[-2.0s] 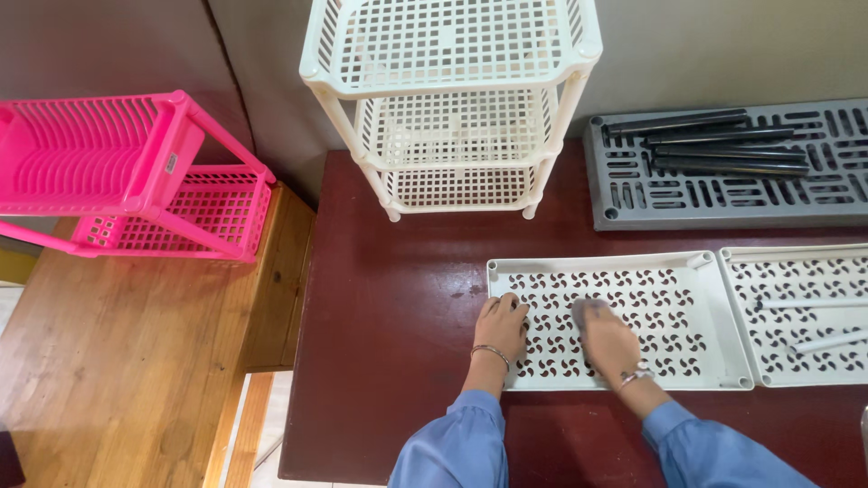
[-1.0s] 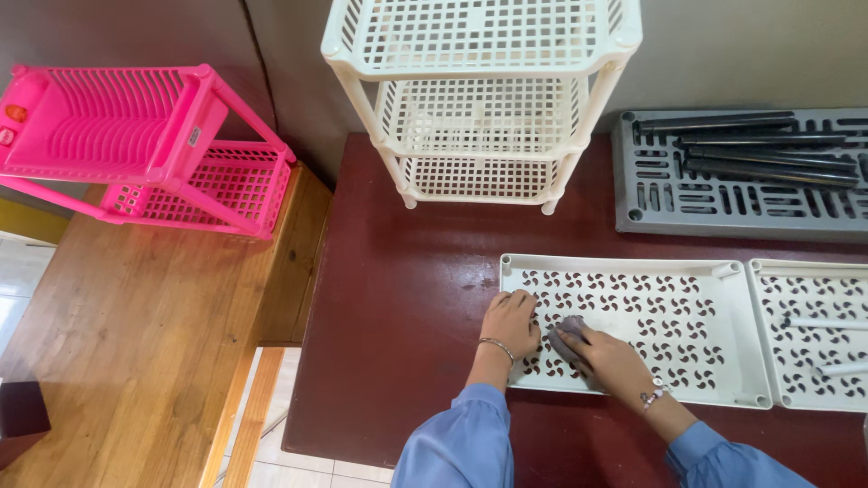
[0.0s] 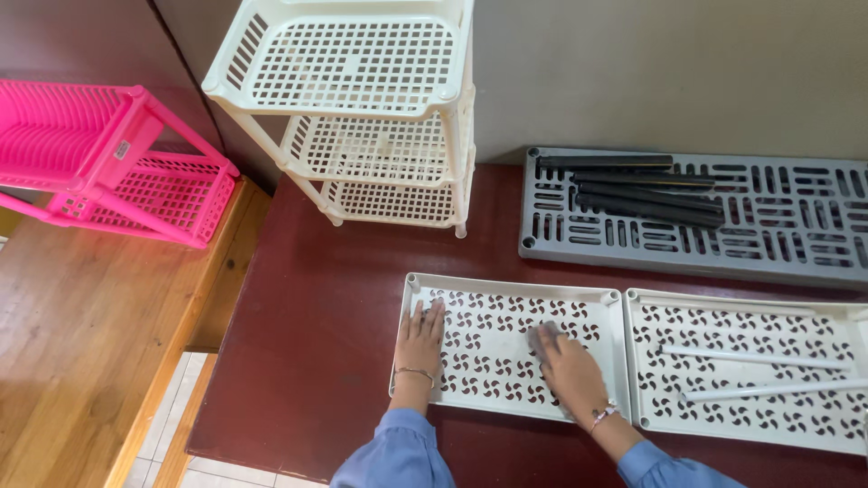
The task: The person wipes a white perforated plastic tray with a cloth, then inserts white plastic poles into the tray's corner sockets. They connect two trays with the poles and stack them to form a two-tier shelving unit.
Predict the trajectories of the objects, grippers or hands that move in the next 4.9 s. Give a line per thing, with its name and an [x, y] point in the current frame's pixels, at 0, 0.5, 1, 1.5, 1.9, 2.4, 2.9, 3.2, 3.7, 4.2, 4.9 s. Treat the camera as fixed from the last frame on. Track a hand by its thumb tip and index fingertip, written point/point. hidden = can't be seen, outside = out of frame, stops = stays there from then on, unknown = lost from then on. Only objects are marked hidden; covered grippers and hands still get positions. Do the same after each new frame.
gray-brown cloth: [542, 338] [529, 323] [562, 313] [544, 366] [543, 224] [494, 254] stops
white perforated plastic tray: [513, 348] [513, 348] [513, 348] [513, 348] [505, 351] [494, 351] [492, 363] [478, 362] [478, 367] [494, 354] [494, 354]
white plastic pole: [776, 389] [776, 389] [776, 389] [776, 389] [776, 389] [776, 389] [776, 389] [776, 389] [776, 389] [746, 427] [740, 372]
white plastic pole: hidden hidden hidden hidden hidden hidden hidden hidden [725, 406] [729, 413] [730, 362]
white plastic pole: [754, 357] [754, 357] [754, 357] [754, 357] [754, 357] [754, 357] [754, 357] [754, 357] [754, 357] [754, 357] [716, 350]
left hand: [434, 337]/[441, 302] [486, 378]/[438, 301] [481, 374]/[436, 305] [479, 387]/[431, 306] [455, 391]/[432, 305] [448, 397]/[424, 311] [447, 366]/[433, 323] [564, 396]/[559, 358] [630, 427]/[606, 369] [626, 410]/[617, 371] [626, 407]/[621, 375]
right hand: [544, 367]/[542, 325] [541, 342]/[526, 310] [591, 346]/[563, 315] [561, 384]/[532, 356] [546, 251]/[557, 220] [530, 336]/[538, 301] [620, 395]/[654, 367] [625, 428]/[645, 417] [683, 450]/[672, 418] [701, 439]/[710, 421] [694, 368]/[697, 332]

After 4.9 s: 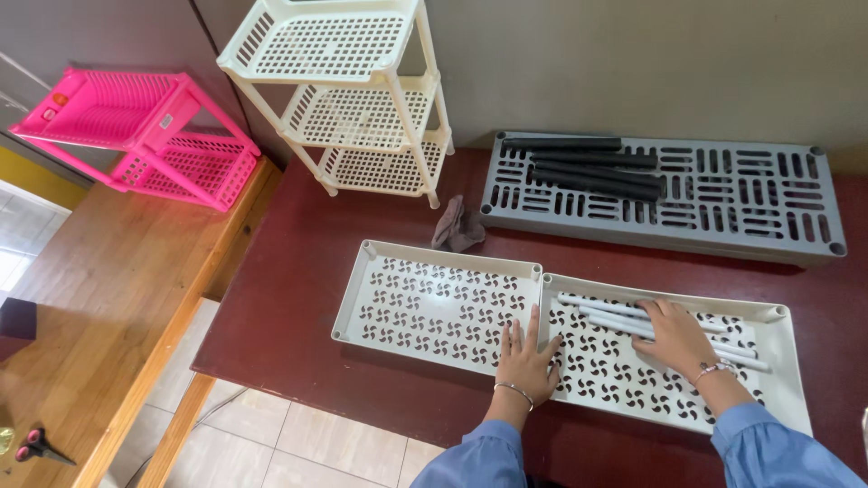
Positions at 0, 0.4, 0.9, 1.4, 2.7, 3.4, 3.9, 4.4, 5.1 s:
white plastic pole: [678, 343] [696, 370] [692, 359] [676, 359] [426, 248] [403, 263] [421, 263] [382, 267] [376, 237]
white plastic pole: [667, 332] [681, 357] [680, 352] [669, 346] [447, 239] [426, 269] [439, 265] [394, 265] [383, 243]
white plastic pole: [640, 313] [647, 325] [654, 328] [650, 332] [430, 226] [399, 252] [418, 250] [375, 255] [368, 228]
left hand: [557, 365]/[558, 337] [647, 446]/[626, 420] [635, 439]/[627, 423] [603, 382]/[586, 369] [419, 247]/[428, 237] [404, 261]/[404, 262] [427, 255]/[421, 264] [380, 229]/[374, 249] [343, 215]/[344, 217]
right hand: [635, 338]/[641, 305] [635, 349]/[644, 326] [631, 352]/[649, 337] [624, 340]/[637, 327] [441, 262]/[446, 255] [432, 292]/[433, 284] [416, 296]/[413, 286] [416, 290]/[422, 292] [421, 248]/[442, 252]

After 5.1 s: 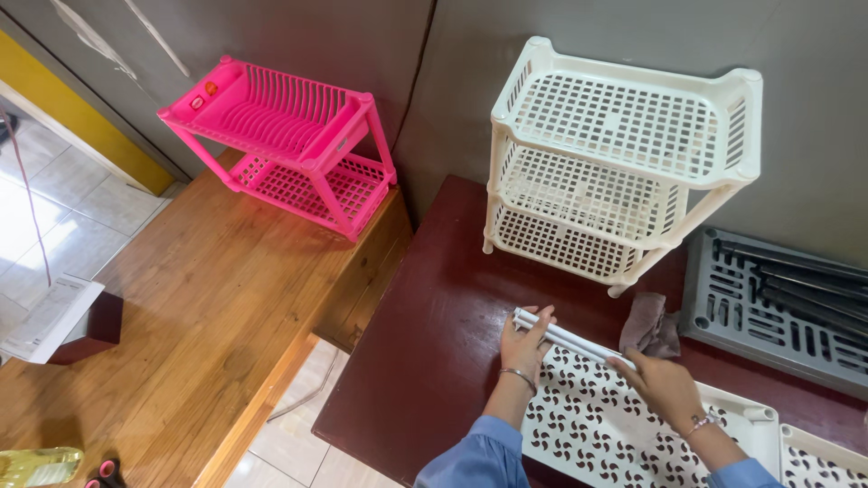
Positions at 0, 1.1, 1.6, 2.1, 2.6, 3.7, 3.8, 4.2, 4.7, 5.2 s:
white plastic pole: [574, 346] [595, 347] [594, 351] [600, 350] [598, 350] [610, 343] stops
white plastic pole: [572, 350] [591, 351] [591, 356] [598, 357] [595, 356] [608, 350] stops
white plastic pole: [576, 339] [598, 341] [598, 344] [602, 344] [599, 345] [611, 334] [603, 327] stops
left hand: [546, 315]/[534, 310] [566, 321]/[543, 316] [551, 317]/[541, 311] [549, 314]/[530, 309] [549, 313]/[529, 308] [564, 314]/[549, 298] [579, 326]/[563, 305] [657, 427]/[632, 377] [651, 435]/[631, 385] [650, 435]/[630, 386]
right hand: [614, 365]/[627, 370] [625, 355]/[632, 338] [629, 360]/[633, 350] [659, 340]/[671, 359] [664, 348]/[675, 362] [727, 359]/[728, 363] [751, 374]/[756, 377] [769, 432]/[791, 407] [761, 436]/[785, 416] [752, 435]/[780, 417]

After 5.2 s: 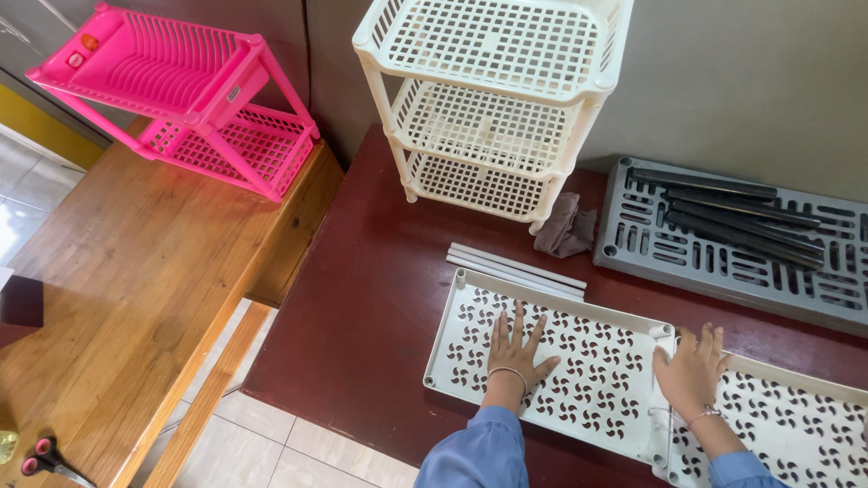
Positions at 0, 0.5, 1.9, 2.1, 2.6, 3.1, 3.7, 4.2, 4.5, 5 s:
white plastic pole: [517, 272] [517, 272] [517, 272] [517, 272] [513, 275] [516, 276] [519, 279] [529, 261] [540, 235] [478, 252]
right hand: [656, 347]/[682, 329] [642, 342]/[682, 329] [623, 287]/[650, 258] [592, 304]/[603, 275] [579, 322]/[585, 298] stops

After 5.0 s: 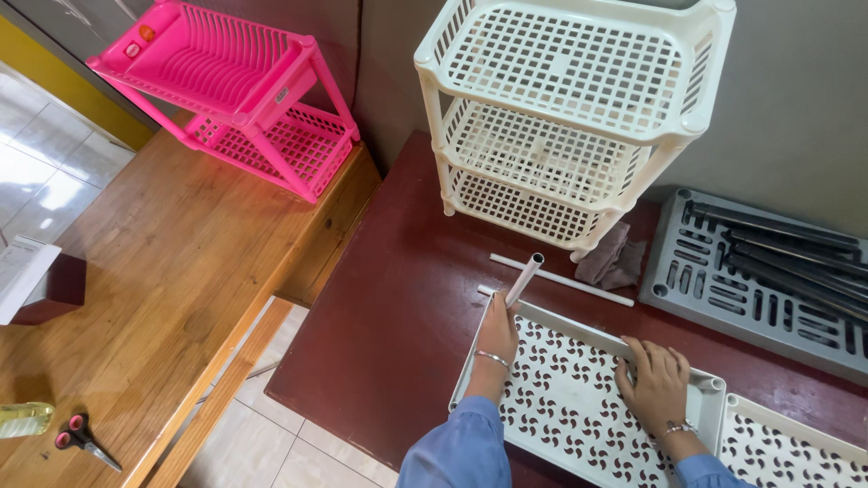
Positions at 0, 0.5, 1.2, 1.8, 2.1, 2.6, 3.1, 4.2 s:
white plastic pole: [519, 283] [496, 277] [462, 272] [466, 275] [486, 270] [494, 269] [547, 287] [476, 281]
left hand: [515, 305]/[510, 298] [506, 285]/[491, 268] [493, 292]/[492, 288] [492, 294]/[493, 287] [496, 294]/[499, 290] [495, 295]/[499, 288] [513, 301]/[515, 290] [475, 278]/[470, 267]
right hand: [621, 362]/[628, 339] [622, 363]/[629, 341] [623, 365]/[630, 342] [623, 364]/[629, 341] [623, 364]/[630, 340] [624, 364]/[630, 340] [624, 364]/[630, 339] [602, 349]/[624, 317]

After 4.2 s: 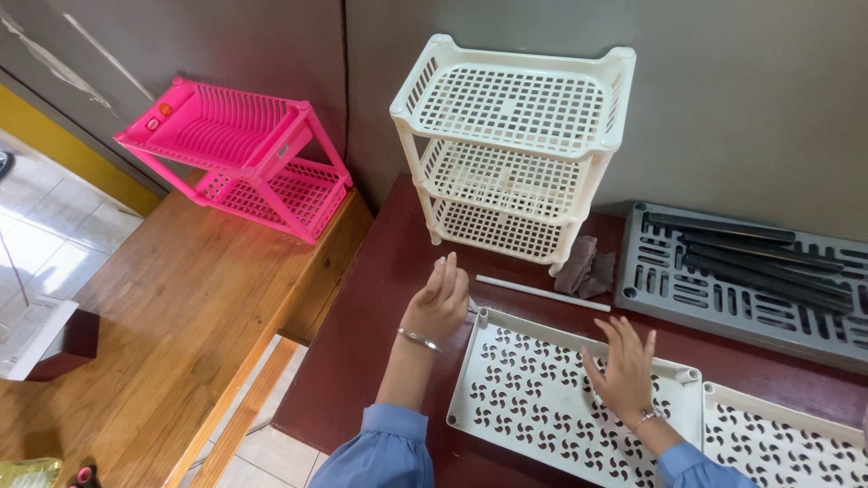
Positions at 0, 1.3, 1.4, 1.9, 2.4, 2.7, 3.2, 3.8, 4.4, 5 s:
white plastic pole: [458, 289] [493, 271] [490, 272] [486, 268] [481, 272] [482, 275] [491, 271] [488, 275] [479, 273] [477, 276]
white plastic pole: [530, 324] hidden hidden hidden hidden hidden hidden hidden [535, 328] [567, 313]
left hand: [458, 287]/[454, 279] [501, 270]/[485, 248] [503, 269]/[488, 251] [498, 262]/[486, 250] [481, 263]/[483, 250] [482, 266]/[486, 258] [493, 258]/[496, 263] [510, 259]/[485, 281] [503, 259]/[482, 281] [498, 254]/[478, 280]
right hand: [583, 350]/[599, 319] [495, 291]/[492, 280] [494, 292]/[492, 282] [490, 290]/[490, 282] [487, 298]/[493, 293] [486, 298]/[485, 288] [494, 295]/[495, 287] [494, 302]/[494, 289] [572, 340]/[576, 333] [621, 330]/[622, 324]

